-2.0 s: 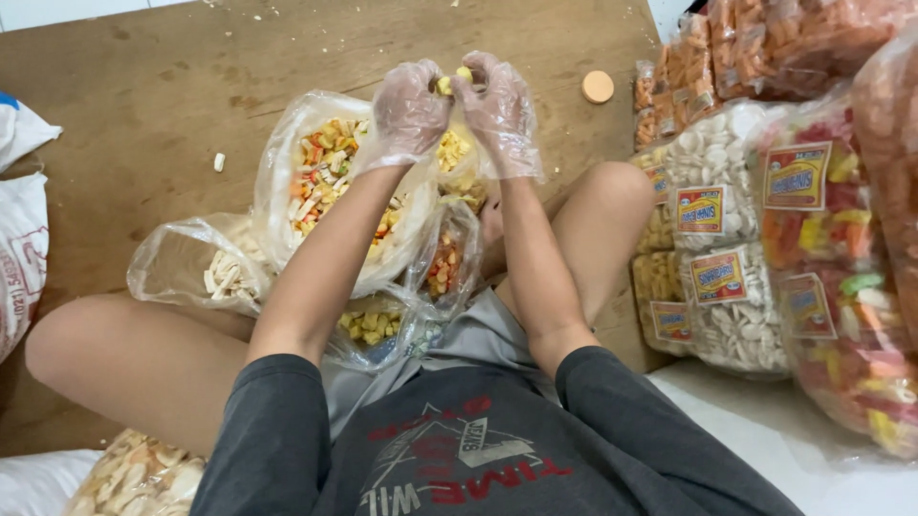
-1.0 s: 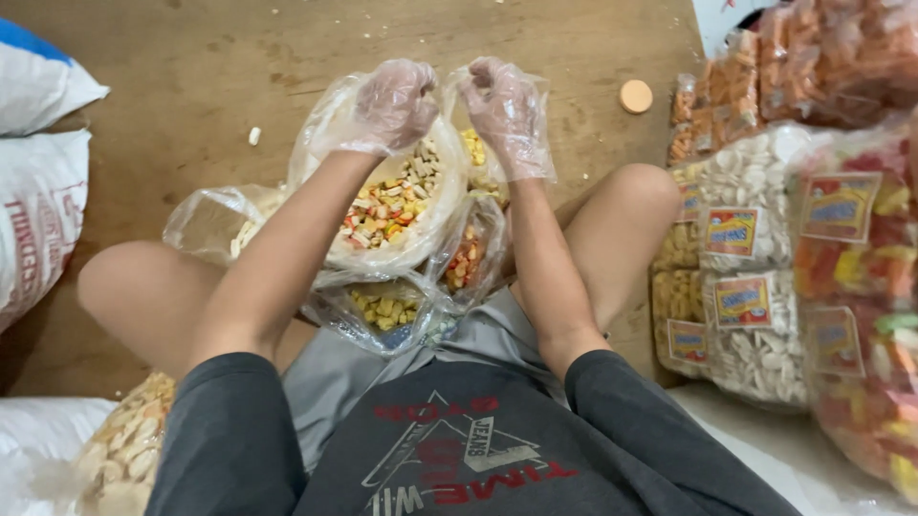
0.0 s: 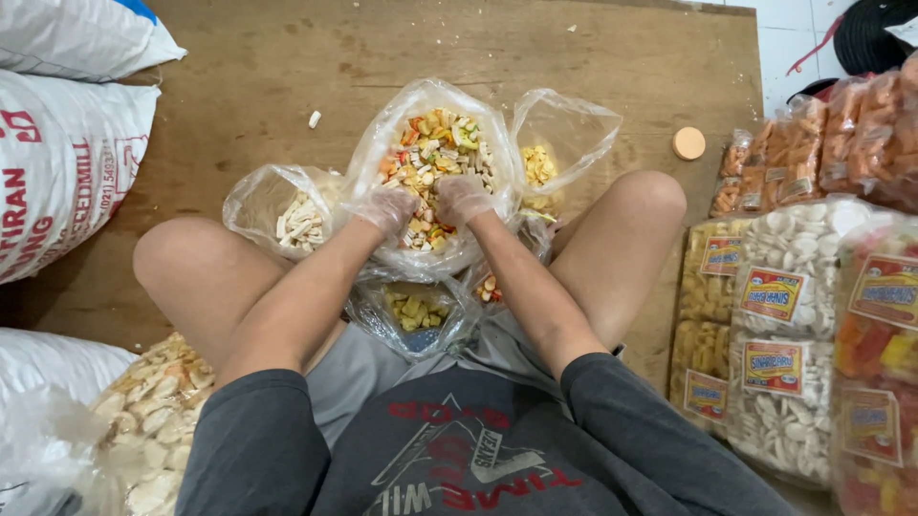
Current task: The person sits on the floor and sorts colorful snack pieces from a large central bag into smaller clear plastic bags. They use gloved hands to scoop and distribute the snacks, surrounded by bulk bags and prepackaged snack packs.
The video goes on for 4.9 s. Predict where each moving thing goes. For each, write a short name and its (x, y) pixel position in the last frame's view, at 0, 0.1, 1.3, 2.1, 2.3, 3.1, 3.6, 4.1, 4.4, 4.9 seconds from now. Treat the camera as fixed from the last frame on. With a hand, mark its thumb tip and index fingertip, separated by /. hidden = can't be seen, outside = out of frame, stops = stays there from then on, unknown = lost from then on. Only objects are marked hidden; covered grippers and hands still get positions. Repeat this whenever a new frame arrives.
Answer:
handful of yellow snack pieces: hidden hidden hidden hidden hidden (433, 179) (429, 165) (436, 158) (455, 144) (551, 125)
left hand: (405, 215)/(407, 215) (407, 213)/(409, 216) (419, 208)/(414, 214) (410, 177)/(407, 191) (424, 163)/(416, 159) (416, 169)/(410, 176) (415, 189)/(405, 174) (427, 172)/(418, 171) (446, 157)/(436, 160) (538, 127)/(536, 145)
right hand: (440, 208)/(444, 202) (440, 210)/(442, 202) (435, 215)/(431, 207) (434, 181)/(436, 168) (438, 180)/(441, 175) (440, 189)/(440, 181) (435, 186)/(442, 175) (441, 173)/(441, 161) (463, 158)/(469, 144) (570, 126)/(562, 120)

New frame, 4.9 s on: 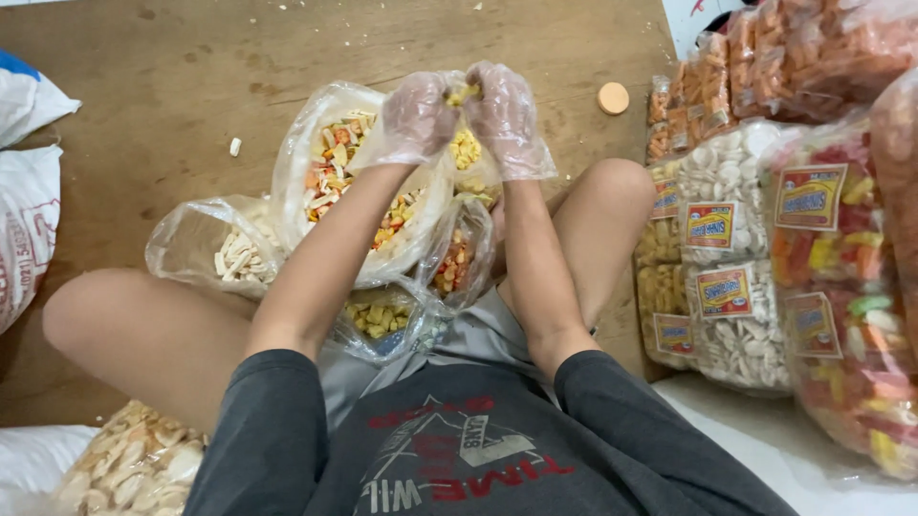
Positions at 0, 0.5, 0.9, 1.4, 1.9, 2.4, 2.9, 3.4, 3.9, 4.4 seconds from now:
handful of yellow snack pieces: (460, 95) (492, 94) hidden hidden hidden hidden hidden hidden hidden hidden
left hand: (449, 99)/(451, 117) (458, 96)/(470, 106) (439, 98)/(446, 100) (332, 151)/(344, 145) (356, 213)/(356, 195) (350, 197)/(350, 184) (267, 229)/(270, 224) (336, 186)/(338, 193) (336, 184)/(339, 203) (343, 173)/(343, 186)
right hand: (479, 92)/(470, 87) (507, 95)/(501, 81) (502, 95)/(492, 79) (394, 134)/(386, 129) (356, 184)/(359, 172) (371, 186)/(363, 180) (374, 184)/(373, 186) (362, 185)/(366, 186) (363, 180)/(363, 174) (360, 181)/(358, 161)

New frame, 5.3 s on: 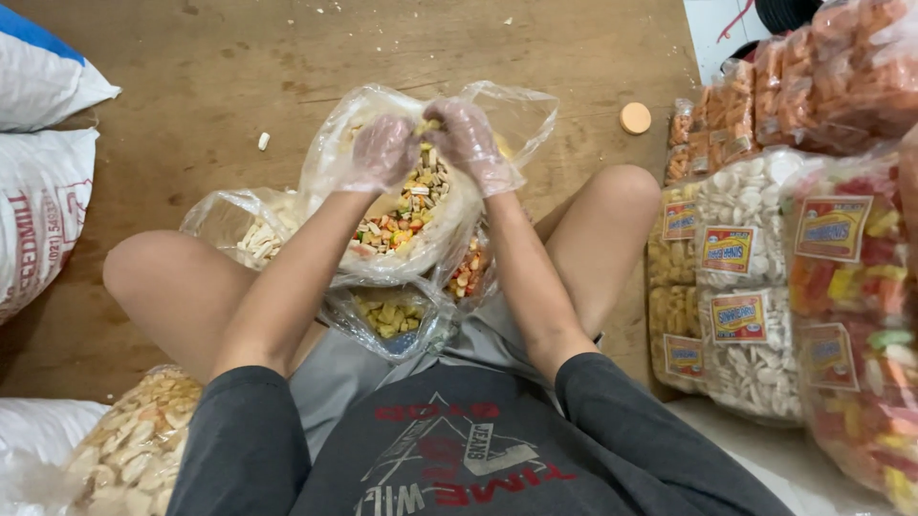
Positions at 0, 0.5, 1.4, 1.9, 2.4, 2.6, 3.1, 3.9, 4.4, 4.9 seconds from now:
handful of yellow snack pieces: (426, 128) (509, 111) hidden hidden hidden hidden hidden hidden hidden hidden
left hand: (421, 144)/(414, 155) (500, 103)/(495, 126) (485, 109)/(492, 123) (398, 122)/(402, 127) (386, 210)/(388, 208) (398, 219)/(401, 218) (401, 221)/(404, 225) (400, 225)/(407, 234) (402, 219)/(405, 234) (392, 222)/(387, 233)
right hand: (424, 139)/(425, 125) (524, 117)/(514, 100) (536, 119)/(530, 95) (451, 126)/(442, 115) (406, 187)/(402, 178) (408, 201)/(409, 192) (410, 196)/(412, 192) (405, 200)/(404, 197) (398, 204)/(403, 203) (389, 208)/(401, 208)

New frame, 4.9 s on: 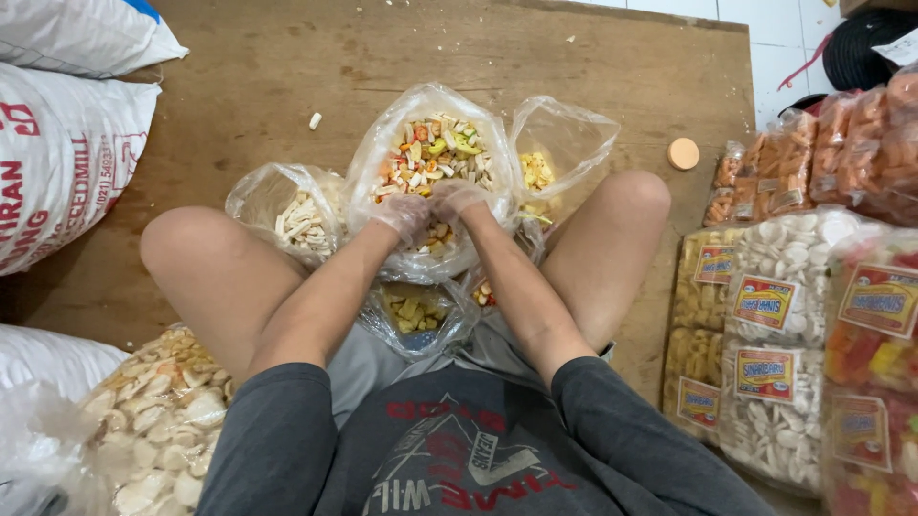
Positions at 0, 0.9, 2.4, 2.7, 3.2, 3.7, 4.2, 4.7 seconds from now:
handful of yellow snack pieces: hidden hidden (433, 178) (435, 168) (439, 158) (431, 142) (428, 141) (436, 139)
left hand: (431, 221)/(424, 232) (403, 200)/(402, 208) (429, 194)/(422, 182) (427, 145)/(422, 154) (442, 176)/(438, 164) (433, 161)/(422, 161) (435, 154)/(424, 159) (441, 148)/(436, 135)
right hand: (432, 207)/(442, 209) (430, 205)/(444, 212) (421, 147)/(432, 156) (443, 128)/(436, 140) (453, 125)/(449, 135) (429, 139)/(429, 135) (424, 146)/(426, 137) (435, 145)/(436, 129)

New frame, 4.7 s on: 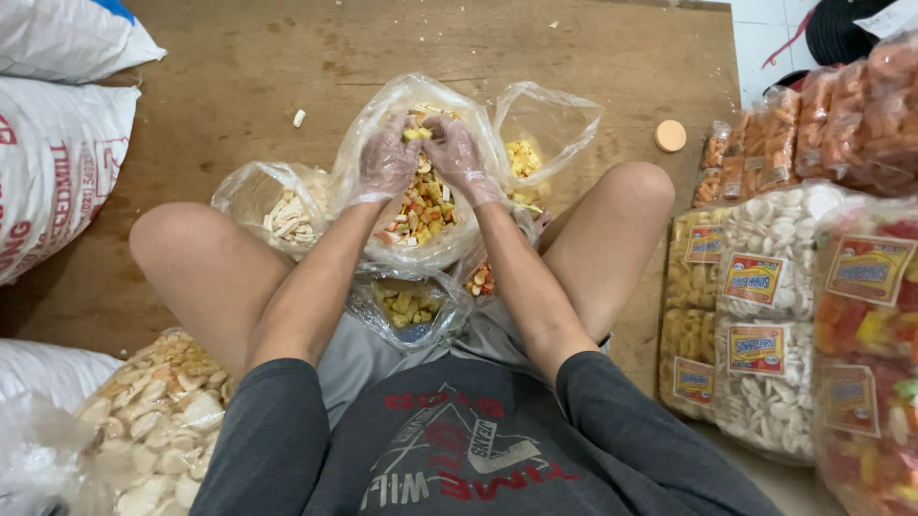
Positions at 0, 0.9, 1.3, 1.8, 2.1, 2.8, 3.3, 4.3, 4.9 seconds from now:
handful of yellow snack pieces: (416, 133) (559, 108) (583, 117) hidden hidden hidden hidden hidden hidden
left hand: (422, 143)/(416, 130) (561, 110)/(553, 122) (582, 118)/(565, 130) (501, 107)/(493, 109) (426, 134)/(423, 138) (395, 184)/(401, 186) (398, 193)/(400, 192) (396, 154)/(410, 148) (431, 142)/(442, 139)
right hand: (416, 139)/(416, 124) (571, 114)/(572, 100) (598, 126)/(598, 109) (556, 108)/(556, 98) (469, 116)/(465, 113) (412, 168)/(396, 155) (409, 176)/(396, 154) (425, 143)/(426, 135) (474, 128)/(475, 129)

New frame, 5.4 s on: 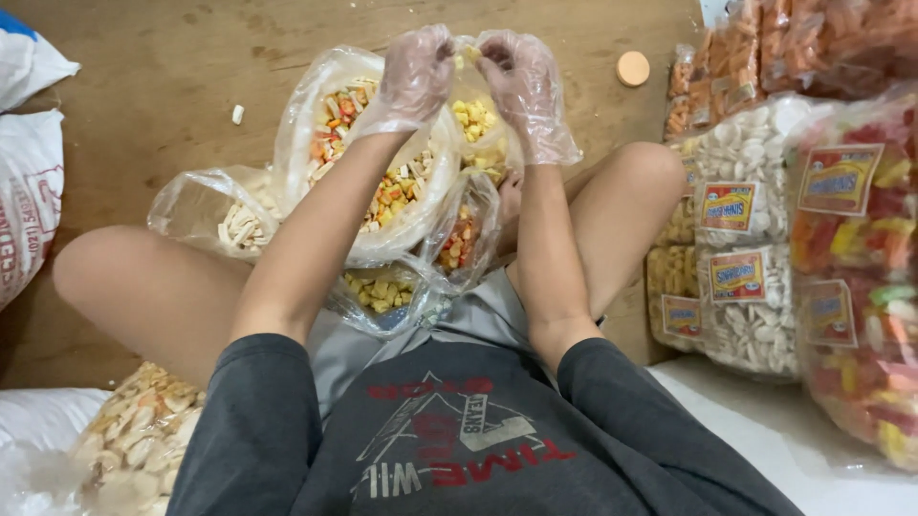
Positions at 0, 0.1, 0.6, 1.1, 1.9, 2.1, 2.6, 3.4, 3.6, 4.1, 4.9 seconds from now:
left hand: (437, 53)/(447, 63) (449, 54)/(457, 63) (460, 55)/(475, 61) (356, 66)/(357, 69) (329, 164)/(337, 161) (328, 161)/(334, 158) (344, 167)/(344, 160) (350, 163)/(345, 165) (357, 175)/(340, 165) (357, 148)/(349, 152) (429, 169)/(417, 187)
right hand: (478, 59)/(479, 56) (488, 58)/(488, 58) (504, 64)/(506, 54) (429, 63)/(429, 61) (358, 151)/(349, 142) (340, 150)/(336, 131) (356, 157)/(357, 151) (364, 157)/(360, 154) (366, 161)/(368, 156) (369, 140)/(371, 139) (453, 167)/(465, 175)

